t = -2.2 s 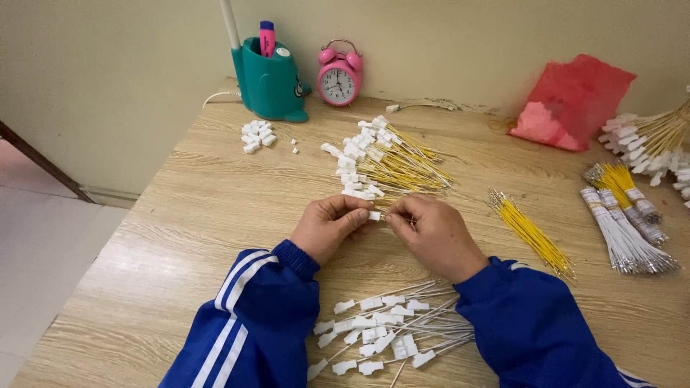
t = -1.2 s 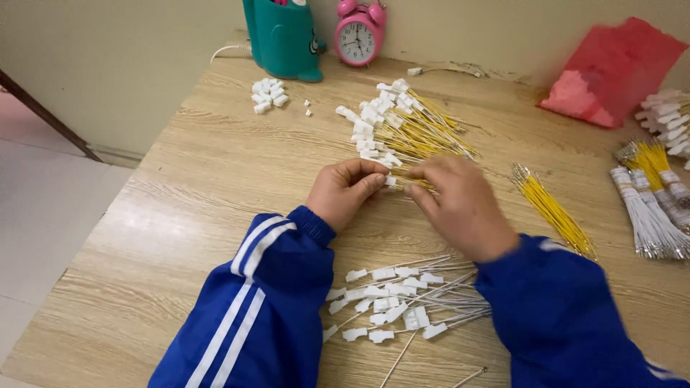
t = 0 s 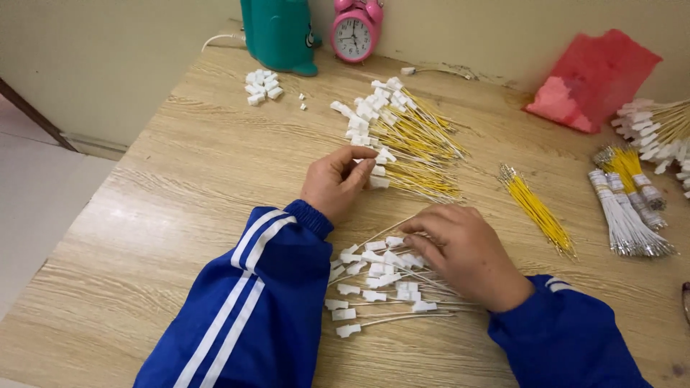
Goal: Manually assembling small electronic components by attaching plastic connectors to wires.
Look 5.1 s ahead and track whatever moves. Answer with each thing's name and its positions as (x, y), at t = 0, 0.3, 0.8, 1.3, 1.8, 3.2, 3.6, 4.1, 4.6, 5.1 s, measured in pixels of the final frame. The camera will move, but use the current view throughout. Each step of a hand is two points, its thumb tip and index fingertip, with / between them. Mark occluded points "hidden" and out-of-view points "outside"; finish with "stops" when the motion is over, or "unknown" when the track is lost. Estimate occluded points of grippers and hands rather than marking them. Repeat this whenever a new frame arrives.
white connector with white wire: (369, 240) (366, 241) (369, 223) (399, 182) (391, 177) (393, 182) stops
yellow wire with metal terminal: hidden hidden hidden hidden hidden (522, 201) (427, 169) (409, 183) stops
left hand: (372, 160)/(377, 152) (373, 160)/(378, 155) (369, 156)/(377, 155) (382, 177)/(388, 173) (380, 179)/(380, 165) (382, 187)/(384, 173) stops
right hand: (405, 242)/(402, 232) (385, 233)/(388, 229) (394, 221)/(408, 215) (436, 189)/(447, 188) (519, 195)/(527, 196) (505, 177)/(498, 164) (431, 177)/(422, 169) (416, 186)/(413, 184) stops

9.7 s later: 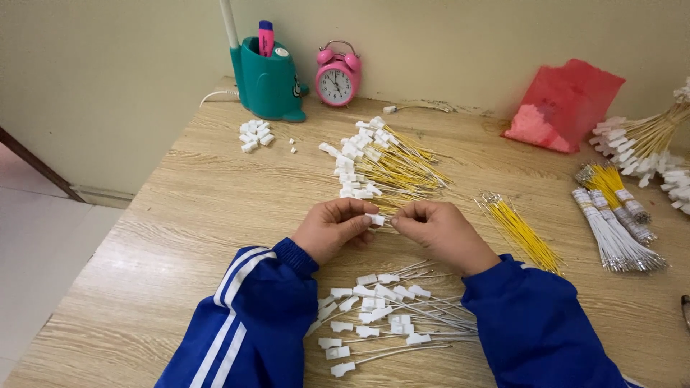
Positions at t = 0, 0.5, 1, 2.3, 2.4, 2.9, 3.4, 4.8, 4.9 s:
white connector with white wire: (378, 220) (375, 215) (376, 215) (377, 215) (377, 215) (377, 217) (378, 216) (370, 210) (368, 208)
left hand: (370, 221)/(376, 210) (366, 216)/(371, 207) (368, 214)/(374, 206) (367, 214)/(373, 207) (368, 214)/(374, 207) (370, 216)/(373, 208) (370, 215)/(374, 208) (361, 211)/(363, 205) (360, 209)/(362, 201)
right hand: (392, 222)/(395, 226) (405, 224)/(404, 229) (399, 221)/(397, 216) (398, 216)/(396, 214) (399, 216)/(396, 214) (396, 218)/(394, 216) (401, 211)/(394, 211) (403, 262)/(404, 253) (402, 280)/(405, 269)

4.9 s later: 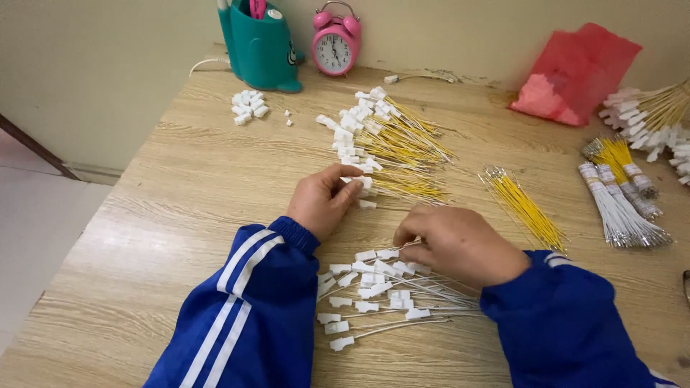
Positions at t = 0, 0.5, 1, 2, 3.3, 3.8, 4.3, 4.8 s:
white connector with white wire: hidden (398, 269) (389, 219) (391, 206) (383, 204) stops
left hand: (359, 184)/(362, 176) (382, 207)/(387, 195) (388, 213)/(391, 202) (376, 205)/(378, 194) stops
right hand: (403, 256)/(406, 246) (394, 260)/(399, 254) (397, 222)/(391, 224) (487, 191)/(495, 193) (412, 202)/(409, 198) (398, 204)/(401, 203) (396, 202)/(399, 200) (397, 205)/(395, 201)

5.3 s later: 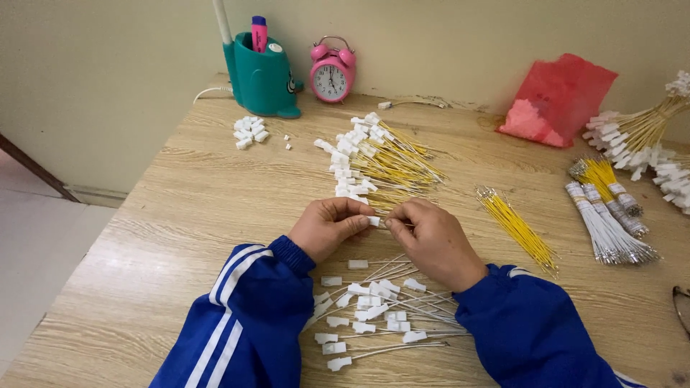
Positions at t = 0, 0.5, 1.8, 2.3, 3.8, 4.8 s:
yellow wire with metal terminal: (408, 224) (404, 221) hidden hidden (385, 216) (385, 218)
left hand: (371, 221)/(374, 213) (370, 221)/(373, 213) (377, 230)/(380, 212) (383, 235)/(384, 214) (366, 211)/(365, 205) (364, 212)/(365, 205)
right hand: (391, 221)/(390, 222) (389, 222)/(386, 223) (392, 231)/(395, 231) (400, 235)/(394, 237) (394, 216)/(386, 214) (390, 218)/(386, 220)

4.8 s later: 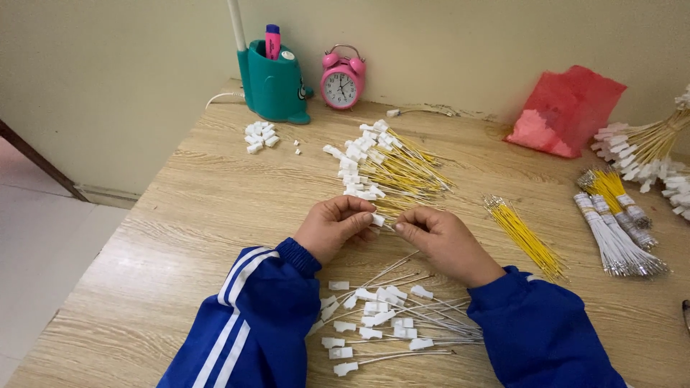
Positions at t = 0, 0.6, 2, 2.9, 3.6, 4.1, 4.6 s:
white connector with white wire: (379, 220) (380, 220) (382, 220) (359, 197) hidden hidden hidden
yellow wire with metal terminal: (394, 224) (393, 223) (393, 222) (398, 204) hidden hidden hidden
white connector with white wire: (422, 292) (422, 292) (422, 292) hidden (415, 280) (391, 231) (385, 223)
left hand: (372, 217)/(373, 211) (372, 216)/(373, 212) (375, 218)/(375, 213) (363, 204)/(357, 193) (381, 220)/(384, 213) (394, 240)/(394, 218) (378, 226)/(381, 213)
right hand: (398, 224)/(394, 226) (397, 224)/(396, 227) (397, 222)/(393, 219) (370, 279)/(380, 275) (421, 287)/(428, 283) (398, 238)/(391, 230) (451, 213)/(446, 200)

